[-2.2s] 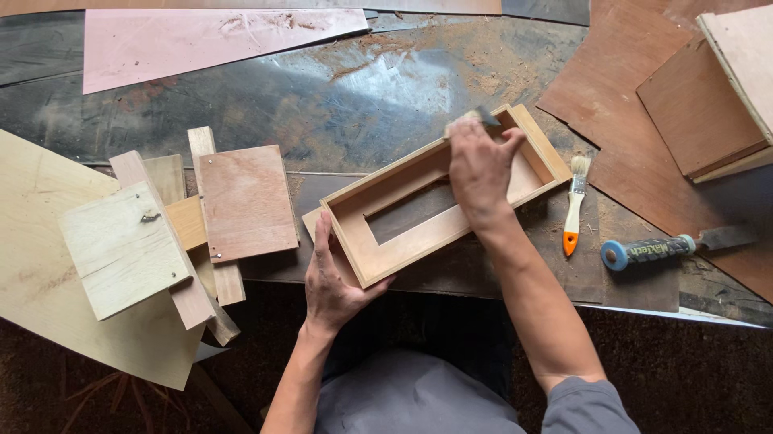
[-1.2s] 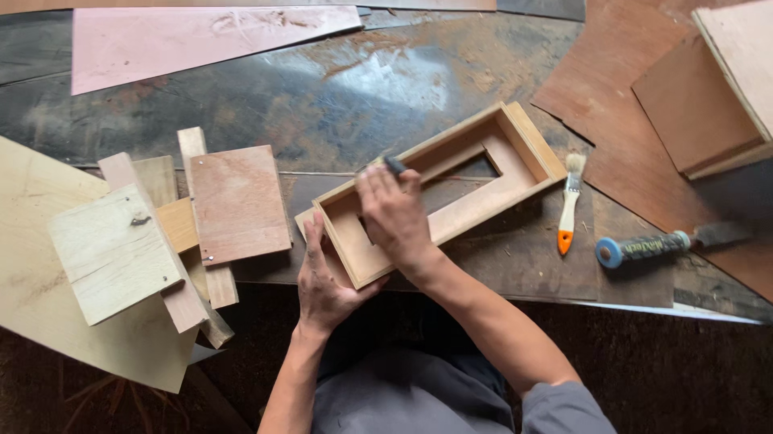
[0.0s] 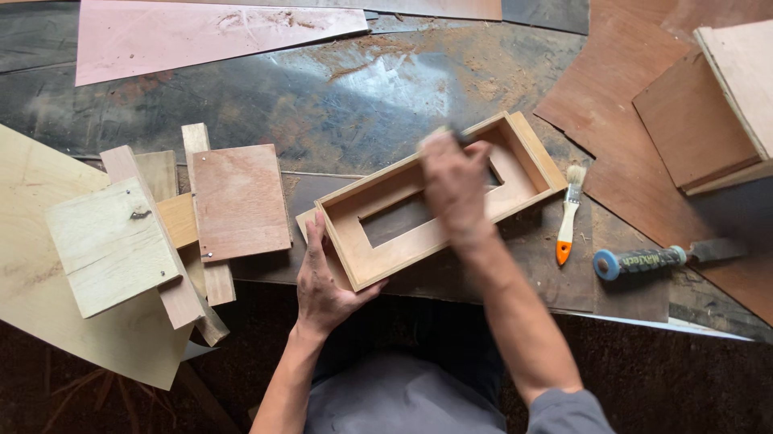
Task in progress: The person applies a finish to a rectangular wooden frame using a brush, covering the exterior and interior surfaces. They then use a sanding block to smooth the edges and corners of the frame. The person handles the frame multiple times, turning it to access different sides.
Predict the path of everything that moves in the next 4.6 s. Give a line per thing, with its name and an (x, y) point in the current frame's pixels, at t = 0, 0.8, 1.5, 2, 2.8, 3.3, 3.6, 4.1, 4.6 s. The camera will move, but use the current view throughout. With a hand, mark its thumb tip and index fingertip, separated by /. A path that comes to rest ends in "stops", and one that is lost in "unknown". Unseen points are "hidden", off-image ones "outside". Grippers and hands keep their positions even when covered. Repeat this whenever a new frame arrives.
small dark sanding block: (446, 136) (396, 164) (419, 160) (454, 135) (340, 204) (355, 237) (347, 224) stops
left hand: (388, 282)/(307, 220) (387, 286)/(306, 221) (388, 285)/(308, 220) (387, 284)/(303, 222) (381, 274)/(319, 220) (350, 259)/(318, 218) stops
right hand: (439, 154)/(425, 151) (402, 179)/(377, 174) (423, 178)/(399, 171) (455, 156)/(437, 151) (339, 230)/(319, 215) (349, 263)/(328, 243) (339, 262)/(323, 237) (337, 266)/(325, 238) (326, 261)/(323, 236)

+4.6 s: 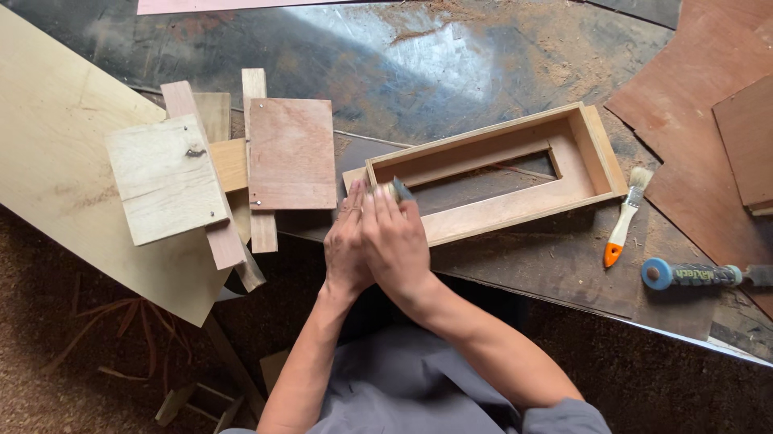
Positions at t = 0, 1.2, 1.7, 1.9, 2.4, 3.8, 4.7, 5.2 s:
small dark sanding block: (394, 190) (380, 183) (370, 166) hidden hidden hidden (395, 224) hidden
left hand: (392, 226)/(369, 187) (397, 229)/(370, 185) (413, 251)/(365, 187) (408, 239)/(368, 185) (405, 244)/(375, 191) (412, 255)/(368, 190) (397, 228)/(326, 184) (401, 236)/(331, 184)
right hand: (371, 223)/(371, 198) (377, 207)/(377, 203) (363, 185)/(370, 188) (362, 205)/(369, 205) (364, 205)/(368, 205) (364, 192)/(365, 190) (379, 249)/(383, 248) (384, 251)/(385, 247)

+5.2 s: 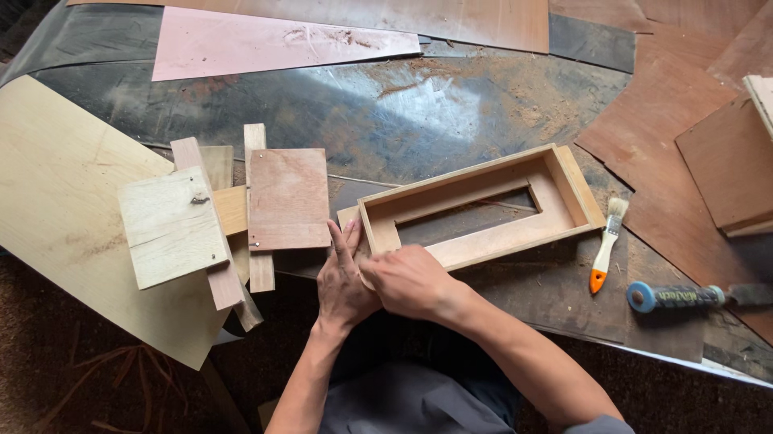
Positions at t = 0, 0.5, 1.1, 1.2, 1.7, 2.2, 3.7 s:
small dark sanding block: hidden hidden hidden hidden (527, 219) (578, 246) (571, 204)
left hand: (395, 266)/(325, 220) (396, 277)/(328, 221) (404, 284)/(326, 224) (392, 266)/(325, 220) (379, 262)/(371, 236) (459, 272)/(449, 245) (464, 256)/(474, 244)
right hand: (380, 281)/(380, 277) (371, 276)/(373, 271) (360, 252)/(363, 251) (369, 270)/(370, 265) (540, 222)/(540, 225) (570, 257)/(573, 244) (563, 214)/(560, 215)

